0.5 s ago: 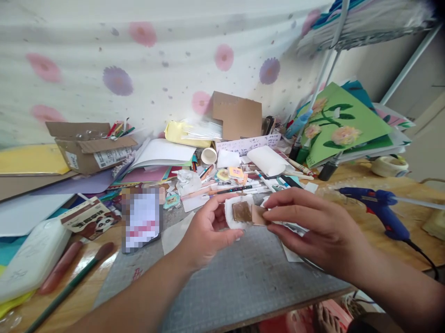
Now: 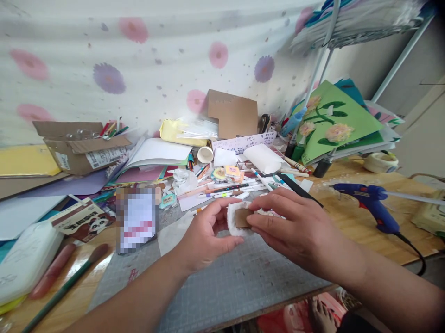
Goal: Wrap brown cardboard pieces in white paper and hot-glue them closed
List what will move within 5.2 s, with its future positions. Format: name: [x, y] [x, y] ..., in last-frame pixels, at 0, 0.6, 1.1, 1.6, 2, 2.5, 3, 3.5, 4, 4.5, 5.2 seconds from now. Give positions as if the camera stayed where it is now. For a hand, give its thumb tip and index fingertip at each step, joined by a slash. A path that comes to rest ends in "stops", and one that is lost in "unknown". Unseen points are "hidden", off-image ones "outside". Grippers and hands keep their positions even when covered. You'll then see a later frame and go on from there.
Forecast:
blue hot glue gun: [369, 196] [369, 196] [369, 196] [371, 202] [319, 258] [319, 256] [324, 256] [333, 248] [328, 256] [329, 256] [336, 256]
white paper-wrapped pad with cardboard center: [240, 219] [242, 218] [234, 207] [238, 212] [242, 217] [242, 218] [241, 215] [242, 219] [246, 222] stops
small brown cardboard square: [243, 218] [242, 217] [235, 206] [238, 212] [244, 217] [244, 218] [242, 216] [245, 219] [248, 223] stops
left hand: [246, 241]/[241, 204] [245, 238]/[239, 203] [240, 222]/[229, 194] [242, 229]/[234, 198] [246, 235]/[239, 204] [246, 238]/[239, 203] [244, 235]/[237, 202] [245, 239]/[239, 204] [247, 243]/[244, 208] [246, 243]/[246, 208] [246, 242]/[242, 206]
right hand: [262, 227]/[252, 226] [267, 226]/[246, 221] [389, 216]/[403, 226] [352, 209]/[352, 207] [295, 266]/[296, 267] [292, 258]/[298, 267] [298, 257]/[308, 271] [305, 254]/[311, 264] [302, 261]/[306, 269] [301, 257]/[305, 268] [306, 254]/[302, 258]

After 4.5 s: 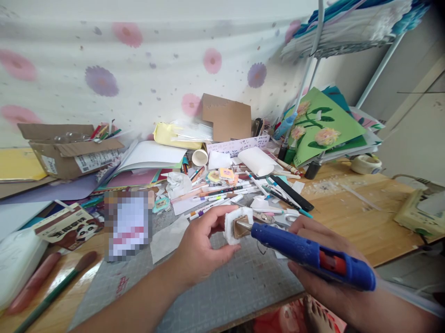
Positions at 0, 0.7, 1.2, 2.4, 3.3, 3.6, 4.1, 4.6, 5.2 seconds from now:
blue hot glue gun: [316, 255] [322, 256] [314, 257] [319, 258] [319, 254] [319, 258] [320, 257] [322, 254] [345, 205]
white paper-wrapped pad with cardboard center: [238, 226] [238, 224] [238, 224] [237, 224] [237, 224] [237, 223] [236, 221] [235, 220] [218, 202]
small brown cardboard square: [241, 227] [240, 225] [240, 225] [238, 224] [239, 225] [239, 224] [237, 221] [236, 220] [218, 201]
left hand: [238, 246]/[238, 211] [238, 245]/[235, 209] [237, 245]/[237, 211] [237, 244]/[235, 210] [237, 244]/[234, 208] [237, 243]/[234, 208] [237, 242]/[232, 208] [238, 240]/[232, 206] [224, 215]/[213, 190]
right hand: [291, 258]/[295, 268] [296, 255]/[292, 259] [287, 259]/[290, 268] [292, 258]/[293, 267] [294, 254]/[291, 261] [296, 262]/[304, 275] [296, 262]/[295, 267] [298, 260]/[301, 266] [324, 213]/[327, 215]

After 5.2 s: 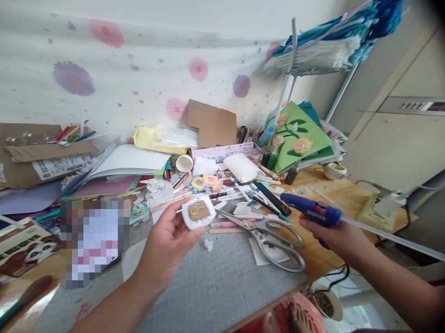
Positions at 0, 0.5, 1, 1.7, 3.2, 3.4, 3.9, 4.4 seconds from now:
blue hot glue gun: [316, 210] [322, 196] [319, 196] [311, 198] stops
white paper-wrapped pad with cardboard center: [198, 212] [190, 203] [183, 202] [130, 184] [204, 292] [204, 285] [198, 241] [189, 237]
small brown cardboard square: [199, 211] [190, 201] [183, 200] [129, 181] [207, 292] [207, 285] [199, 239] [191, 233]
silver scissors: [264, 235] [264, 235] [264, 235] [264, 235] [260, 229] [276, 213] [272, 208] [278, 213]
white paper-wrapped pad: [269, 251] [269, 251] [269, 251] [269, 251] [269, 251] [269, 251] [269, 251] [267, 237]
left hand: [204, 225]/[194, 199] [198, 214]/[185, 191] [192, 212]/[179, 191] [141, 194]/[131, 181] [189, 328]/[213, 264] [184, 315]/[209, 259] [192, 261]/[200, 224] [191, 251]/[189, 224]
right hand: [300, 217]/[303, 219] [315, 201]/[317, 202] unknown

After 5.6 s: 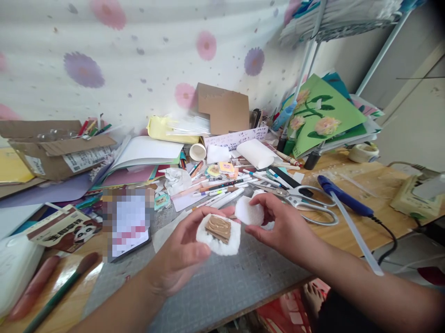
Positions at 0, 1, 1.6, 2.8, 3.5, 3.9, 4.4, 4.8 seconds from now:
white paper-wrapped pad with cardboard center: [218, 234] [219, 224] [218, 230] [226, 224] [233, 229] [234, 232] [232, 229] [232, 227]
white paper-wrapped pad: [249, 212] [256, 207] [237, 231] [231, 232] [235, 240] [236, 241] [233, 235] [234, 235]
left hand: [212, 247]/[223, 215] [221, 246]/[218, 207] [226, 255]/[223, 210] [228, 246]/[228, 221] [228, 246]/[226, 233] [227, 247]/[223, 244] [230, 241]/[225, 243] [232, 235]/[226, 240]
right hand: [249, 227]/[251, 206] [263, 222]/[268, 185] [247, 246]/[242, 224] [248, 253]/[232, 241] [237, 243]/[234, 235] [232, 245]/[228, 235] [232, 247]/[231, 239] [235, 234]/[235, 236]

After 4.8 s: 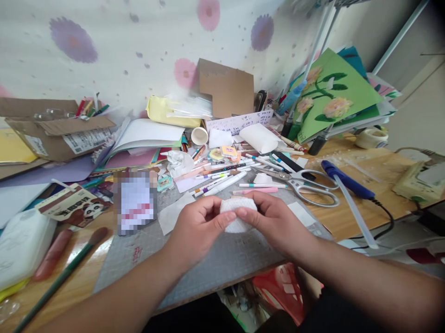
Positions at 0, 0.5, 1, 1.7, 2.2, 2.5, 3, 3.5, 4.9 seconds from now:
white paper-wrapped pad with cardboard center: [236, 205] [232, 207] [233, 204] [237, 212] [232, 205] [234, 205] [226, 199] [227, 200] [236, 209]
white paper-wrapped pad: [238, 214] [232, 206] [233, 207] [237, 218] [233, 212] [234, 212] [226, 202] [227, 203] [236, 216]
left hand: [236, 213]/[230, 218] [237, 214]/[234, 211] [236, 217]/[231, 215] [232, 221]/[231, 212] [236, 220]/[227, 207] [235, 221]/[223, 220] [228, 208]/[229, 198] [231, 210]/[231, 200] [235, 221]/[230, 217]
right hand: [239, 211]/[239, 214] [242, 206]/[244, 219] [235, 210]/[235, 218] [238, 222]/[232, 211] [236, 222]/[233, 215] [236, 220]/[235, 217] [251, 208]/[248, 200] [247, 211]/[245, 202] [245, 225]/[242, 213]

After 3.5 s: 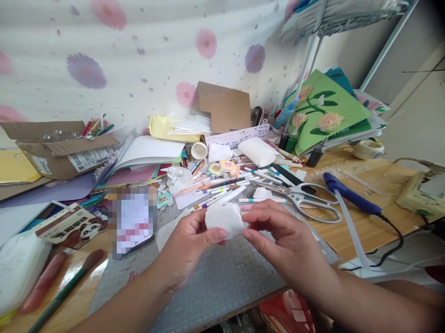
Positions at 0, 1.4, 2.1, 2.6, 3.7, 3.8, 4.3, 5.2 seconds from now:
blue hot glue gun: [350, 195] [350, 195] [350, 195] [350, 195] [350, 195] [350, 195] [350, 191] [362, 172]
white paper-wrapped pad with cardboard center: [225, 218] [234, 227] [236, 242] [231, 236] [239, 242] [238, 243] [222, 219] [220, 220]
white paper-wrapped pad: [225, 221] [234, 234] [237, 251] [232, 248] [239, 245] [238, 245] [222, 228] [220, 227]
left hand: [229, 228]/[229, 217] [233, 240]/[227, 235] [237, 261]/[236, 259] [234, 255]/[230, 253] [245, 252]/[238, 239] [244, 251]/[236, 239] [226, 227]/[219, 226] [224, 231]/[221, 224]
right hand: [245, 230]/[242, 221] [243, 245]/[240, 231] [253, 257]/[245, 225] [257, 229]/[247, 225] [251, 252]/[245, 215] [256, 254]/[249, 213] [352, 204]/[346, 184] [359, 182]/[363, 186]

